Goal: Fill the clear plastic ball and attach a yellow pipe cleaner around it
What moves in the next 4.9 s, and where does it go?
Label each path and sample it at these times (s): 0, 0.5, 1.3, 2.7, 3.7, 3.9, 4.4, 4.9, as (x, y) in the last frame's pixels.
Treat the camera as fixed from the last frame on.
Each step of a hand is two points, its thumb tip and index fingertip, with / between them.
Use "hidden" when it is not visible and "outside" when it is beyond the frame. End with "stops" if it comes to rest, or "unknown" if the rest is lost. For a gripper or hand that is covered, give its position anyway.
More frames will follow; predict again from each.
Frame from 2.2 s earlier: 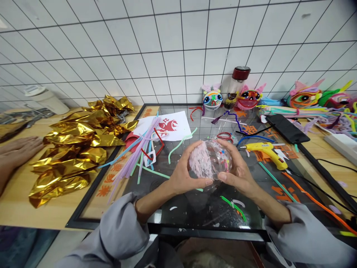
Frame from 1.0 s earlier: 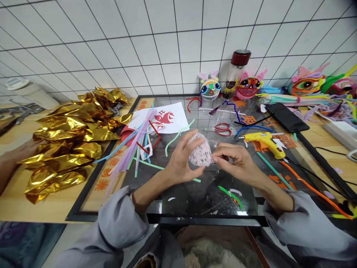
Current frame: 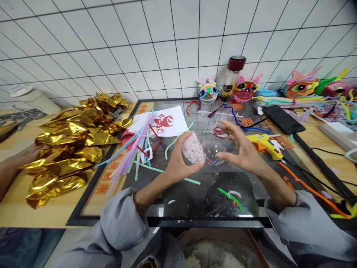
clear ball half with pink shredded filling: (192, 150) (193, 152) (197, 155) (196, 159) (195, 157) (194, 157) (195, 159) (192, 153)
clear ball half with colorful beads: (213, 153) (219, 143) (211, 153) (210, 157) (208, 154) (207, 155) (202, 153) (200, 146)
left hand: (201, 163)/(191, 134) (203, 162)/(192, 137) (206, 166)/(198, 137) (209, 176)/(201, 143) (196, 148)/(204, 143) (195, 146)/(204, 146) (192, 141)/(203, 144) (191, 141)/(196, 140)
right hand: (215, 155)/(219, 126) (215, 154)/(219, 129) (211, 162)/(209, 137) (207, 175)/(203, 141) (204, 168)/(203, 136) (203, 169)/(203, 137) (206, 166)/(210, 130) (205, 161)/(200, 157)

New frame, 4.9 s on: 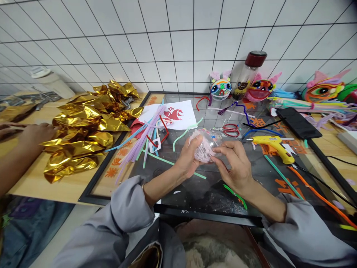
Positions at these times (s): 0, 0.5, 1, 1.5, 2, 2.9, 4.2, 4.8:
clear ball half with pink shredded filling: (201, 147) (204, 149) (202, 146) (203, 148) (207, 151) (205, 152) (210, 146) (210, 145)
clear ball half with colorful beads: (213, 140) (216, 142) (212, 140) (220, 148) (223, 149) (221, 150) (221, 155) (219, 154)
left hand: (202, 135)/(206, 135) (207, 137)/(208, 138) (200, 131)/(204, 130) (215, 155)/(204, 132) (222, 165)/(212, 135) (219, 165)/(211, 137) (216, 162)/(207, 130) (211, 158)/(205, 131)
right hand: (215, 156)/(210, 151) (219, 154)/(214, 160) (225, 155)/(221, 158) (236, 141)/(238, 122) (221, 159)/(216, 133) (218, 162)/(216, 135) (214, 163)/(227, 145) (209, 167)/(229, 144)

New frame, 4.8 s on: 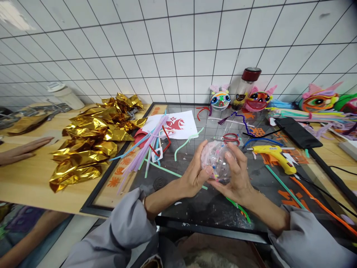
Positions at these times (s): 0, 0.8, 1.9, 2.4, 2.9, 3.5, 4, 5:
clear ball half with pink shredded filling: (210, 155) (209, 154) (206, 149) (209, 150) (207, 156) (207, 160) (205, 161) (205, 162)
clear ball half with colorful beads: (219, 164) (223, 158) (216, 154) (219, 156) (222, 157) (225, 159) (222, 161) (222, 162)
left hand: (211, 168)/(205, 141) (213, 177)/(205, 142) (199, 159)/(197, 137) (218, 174)/(202, 136) (224, 175)/(208, 140) (221, 181)/(213, 144) (219, 180)/(212, 145) (217, 178)/(211, 148)
right hand: (210, 177)/(228, 155) (233, 167)/(232, 137) (234, 151)/(220, 152) (233, 152)/(217, 142) (225, 171)/(223, 140) (221, 169)/(220, 143) (216, 177)/(216, 145) (213, 179)/(217, 147)

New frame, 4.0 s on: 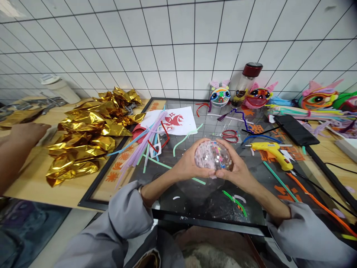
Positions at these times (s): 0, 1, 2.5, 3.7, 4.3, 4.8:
left hand: (217, 175)/(211, 141) (216, 173)/(210, 144) (214, 182)/(214, 144) (213, 166)/(195, 128) (216, 175)/(208, 138) (215, 180)/(211, 139)
right hand: (215, 172)/(215, 141) (211, 174)/(216, 143) (217, 176)/(220, 138) (211, 167)/(225, 139) (218, 169)/(222, 139) (216, 173)/(220, 141)

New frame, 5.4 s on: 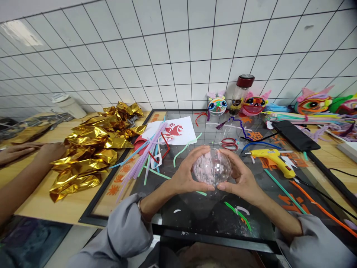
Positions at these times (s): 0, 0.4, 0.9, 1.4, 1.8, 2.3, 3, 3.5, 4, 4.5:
clear ball half with pink shredded filling: (202, 168) (203, 170) (202, 169) (202, 166) (202, 169) (203, 171) (197, 163) (203, 172) (205, 170) (206, 167)
clear ball half with colorful beads: (221, 167) (221, 168) (221, 168) (223, 164) (222, 167) (222, 170) (211, 159) (217, 171) (225, 162) (225, 165)
left hand: (214, 194)/(211, 152) (214, 195)/(212, 154) (215, 197)/(209, 150) (215, 192)/(207, 148) (215, 197)/(210, 150) (214, 199)/(210, 152) (197, 161)/(205, 149) (200, 154)/(213, 159) unknown
right hand: (216, 186)/(218, 153) (216, 188)/(216, 153) (214, 189)/(217, 153) (216, 183)/(220, 148) (215, 186)/(216, 150) (215, 189)/(215, 153) (220, 181)/(222, 145) (215, 186)/(212, 158) (216, 178)/(221, 144) (219, 180)/(219, 148)

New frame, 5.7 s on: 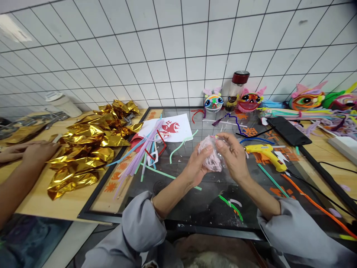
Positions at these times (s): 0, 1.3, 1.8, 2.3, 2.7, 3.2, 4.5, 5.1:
clear ball half with pink shredded filling: (209, 155) (207, 158) (209, 159) (206, 158) (206, 159) (205, 161) (210, 165) (208, 167)
clear ball half with colorful beads: (222, 149) (217, 153) (218, 154) (214, 154) (214, 155) (223, 160) (225, 167) (224, 167)
left hand: (213, 146)/(214, 141) (202, 142)/(210, 145) (206, 145)/(208, 146) (200, 142)/(210, 145) (201, 144)/(211, 146) (215, 165)/(208, 140) (211, 165)/(212, 141) (226, 186)/(225, 146)
right hand: (217, 141)/(216, 137) (209, 147)/(211, 142) (211, 144)/(211, 143) (212, 144)/(211, 140) (211, 146)/(211, 141) (226, 158)/(221, 141) (220, 171)/(219, 151) (222, 165)/(218, 151)

